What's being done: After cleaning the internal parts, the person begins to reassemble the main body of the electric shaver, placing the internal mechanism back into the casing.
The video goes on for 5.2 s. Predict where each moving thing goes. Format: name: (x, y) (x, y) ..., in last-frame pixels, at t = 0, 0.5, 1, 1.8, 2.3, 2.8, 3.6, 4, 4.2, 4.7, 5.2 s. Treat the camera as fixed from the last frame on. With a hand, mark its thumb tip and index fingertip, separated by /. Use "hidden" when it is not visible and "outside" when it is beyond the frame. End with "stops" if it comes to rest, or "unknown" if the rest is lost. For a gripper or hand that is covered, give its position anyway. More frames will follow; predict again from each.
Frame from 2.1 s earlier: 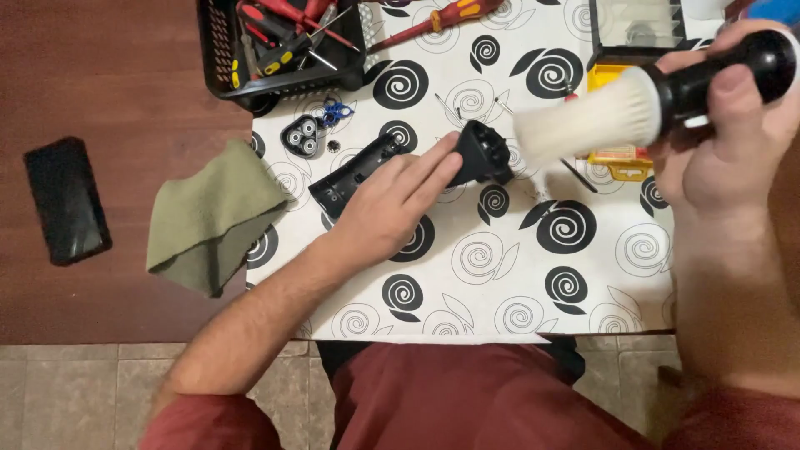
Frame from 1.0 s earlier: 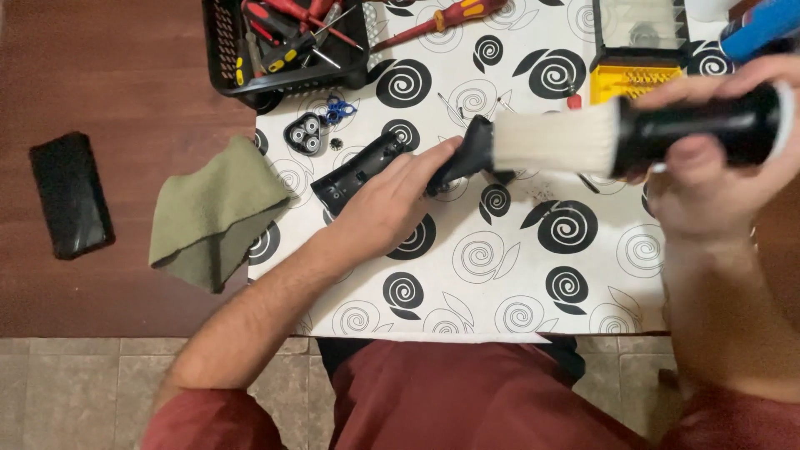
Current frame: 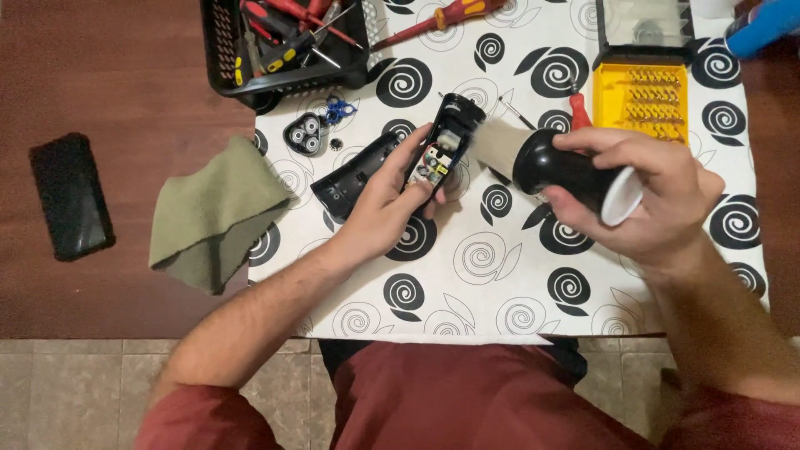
black-handled brush with white bristles: (550, 166) (507, 180) (535, 190) (540, 165) (612, 109) (584, 149) (673, 34) (599, 59) (589, 58) (601, 53) (576, 59)
left hand: (427, 187)/(428, 126) (427, 180)/(427, 123) (425, 182)/(423, 123) (431, 185)/(435, 129) (430, 184)/(435, 126) (427, 197)/(447, 139) (429, 188)/(438, 126) (432, 188)/(441, 129) (436, 196)/(446, 135) stops
right hand: (553, 195)/(604, 151) (508, 212)/(546, 176) (545, 202)/(593, 158) (543, 184)/(599, 136) (615, 132)/(702, 94) (597, 169)/(671, 120) (674, 80)/(735, 56) (627, 100)/(620, 67) (590, 104)/(627, 52) (567, 94)/(623, 27) (555, 108)/(598, 44)

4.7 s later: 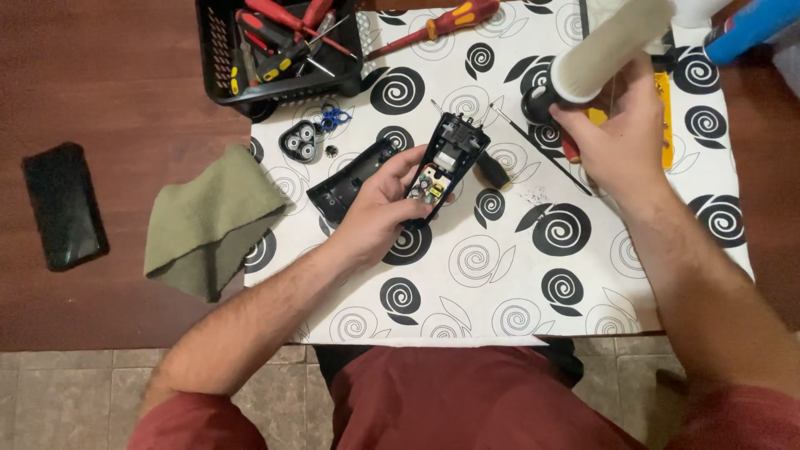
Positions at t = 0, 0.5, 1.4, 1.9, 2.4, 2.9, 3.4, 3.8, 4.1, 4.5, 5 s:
black electric shaver body with circuit board: (445, 166) (445, 166) (461, 195) (482, 181) (483, 178) (486, 177) (485, 174) (490, 169) (488, 170) (477, 179) (479, 181)
black-handled brush with white bristles: (585, 70) (561, 76) (556, 85) stops
left hand: (430, 209)/(436, 149) (432, 209)/(433, 149) (438, 226)/(445, 162) (436, 207)/(431, 159) (426, 195)/(423, 167) (419, 188)/(419, 169) (417, 188)/(414, 173) (418, 188)/(416, 166) (420, 188)/(419, 162) (439, 206)/(429, 158) (442, 207)/(436, 173)
right hand: (554, 108)/(605, 45) (543, 121)/(582, 61) (487, 215)/(484, 156) (500, 204)/(504, 155) (501, 201)/(506, 159) (502, 198)/(508, 158) (506, 189)/(513, 157) (507, 188)/(518, 151) (504, 189)/(514, 150) (497, 197)/(505, 156) (497, 199)/(508, 158)

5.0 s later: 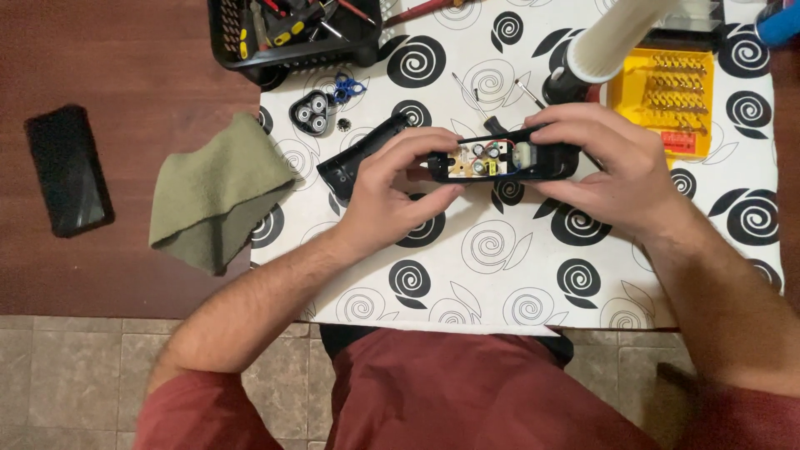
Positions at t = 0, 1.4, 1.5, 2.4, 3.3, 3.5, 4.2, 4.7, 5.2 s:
black electric shaver body with circuit board: (502, 159) (505, 166) (506, 167) (505, 167) (506, 199) stops
left hand: (461, 186)/(457, 148) (459, 185)/(459, 153) (460, 186)/(460, 153) (459, 188)/(454, 146) (464, 214)/(464, 173) (465, 216)/(464, 179) (449, 203)/(464, 179) (416, 171)/(458, 184) (422, 178)/(461, 184)
right hand: (520, 179)/(536, 135) (520, 190)/(543, 142) (518, 192)/(542, 142) (521, 187)/(539, 140) (524, 225)/(536, 187) (526, 223)/(538, 188) (524, 234)/(532, 179) stops

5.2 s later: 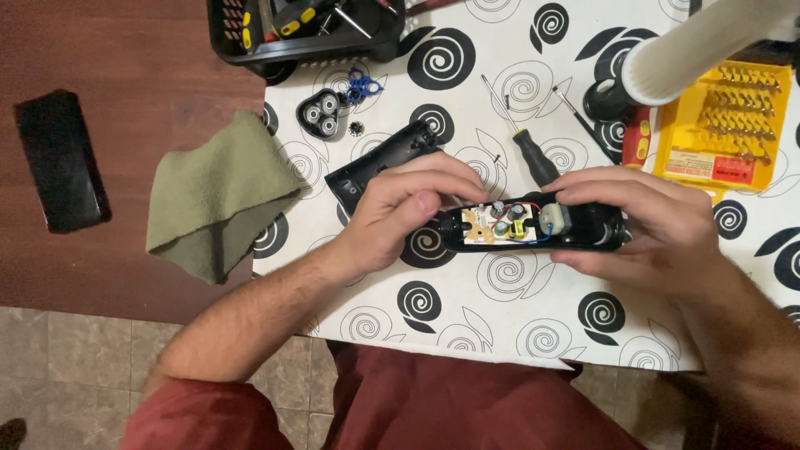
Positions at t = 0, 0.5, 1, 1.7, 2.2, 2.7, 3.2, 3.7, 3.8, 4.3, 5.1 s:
black electric shaver body with circuit board: (532, 224) (535, 223) (540, 221) (543, 221) (542, 221) (542, 221) (540, 220) (523, 217) (510, 208) (421, 141) (424, 165)
left hand: (436, 197)/(480, 200) (442, 203)/(479, 199) (452, 213)/(479, 198) (456, 229)/(482, 199) (459, 228)/(483, 198) (459, 229)/(481, 199) (461, 230)/(481, 196) (504, 256)/(513, 174) (502, 248)/(510, 174) (429, 176)/(409, 112) (438, 202)/(418, 137)
right hand: (547, 260)/(563, 198) (552, 260)/(565, 193) (558, 259)/(571, 191) (557, 260)/(575, 192) (556, 258)/(574, 192) (556, 258)/(575, 194) (552, 258)/(573, 195) (526, 249)/(571, 199) (521, 242)/(557, 189) (478, 19)/(468, 12) outside

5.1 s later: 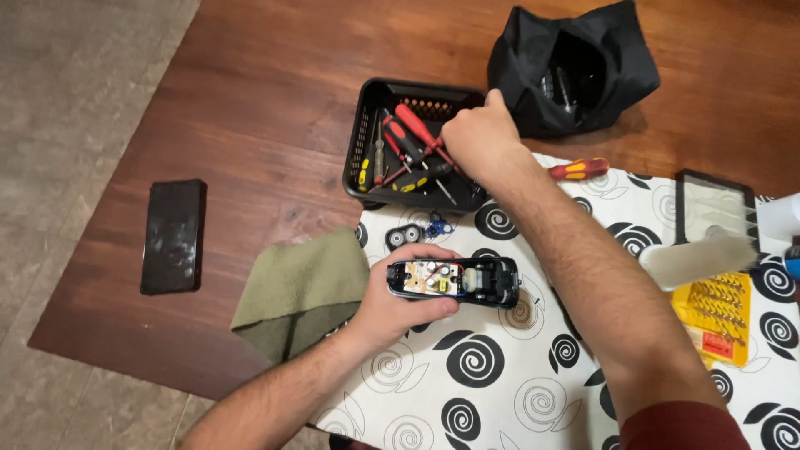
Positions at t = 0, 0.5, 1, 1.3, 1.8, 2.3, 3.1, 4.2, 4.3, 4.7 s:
black electric shaver body with circuit board: (452, 280) (452, 277) (453, 277) (455, 276) (456, 275) (457, 270) (458, 270) (534, 332) (537, 335) (554, 352)
clear-handled screwdriver with red cap: hidden hidden hidden hidden hidden hidden (504, 187) (712, 359) (738, 381) (714, 416)
left hand: (462, 313)/(449, 256) (461, 309)/(447, 255) (462, 306)/(448, 254) (463, 307)/(449, 253) (465, 305)/(452, 252) (466, 301)/(453, 249) (468, 298)/(452, 248) (534, 364)/(532, 307) (536, 366)/(535, 308) (553, 383)/(552, 325)
right hand: (460, 142)/(465, 150) (454, 165)/(468, 155) (454, 158)/(460, 164) (465, 173)/(468, 173) (452, 179)/(444, 161) (461, 173)/(450, 157) (498, 185)/(492, 173) (686, 362)/(693, 339) (713, 380)/(720, 353) (673, 416)/(701, 394)

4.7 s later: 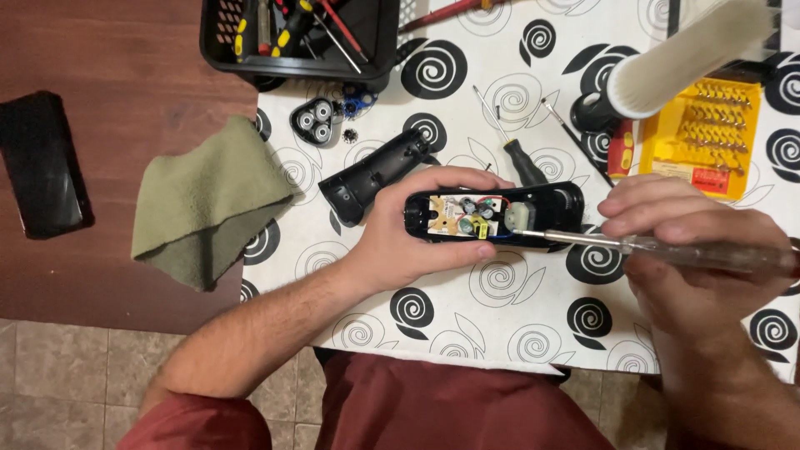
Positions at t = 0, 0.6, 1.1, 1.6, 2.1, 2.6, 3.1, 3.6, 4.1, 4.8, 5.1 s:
black electric shaver body with circuit board: (494, 216) (495, 219) (498, 225) (502, 242) (505, 246) (506, 246) (507, 239) (515, 228) (524, 220) (523, 215) (518, 217)
clear-handled screwdriver with red cap: (662, 249) (636, 252) (628, 268) (636, 269) (644, 251) (650, 241) (663, 225) (666, 235) (668, 207) (702, 217) (562, 274)
left hand: (494, 251)/(490, 186) (496, 255)/(492, 188) (500, 262)/(500, 197) (502, 274)/(508, 211) (500, 280)/(510, 215) (501, 282)/(511, 216) (501, 271)/(510, 209) (496, 253)/(492, 193) (465, 238)/(491, 194) (472, 228)/(501, 194) (493, 246)/(504, 194)
right hand: (630, 263)/(664, 233) (593, 253)/(621, 241) (578, 265)/(594, 247) (562, 272)/(578, 245) (581, 253)/(610, 227) (589, 251)/(616, 222) (609, 231)/(665, 207) (626, 234)/(685, 218) (649, 213)/(678, 193) (661, 203)/(719, 210) (520, 275)/(542, 223)

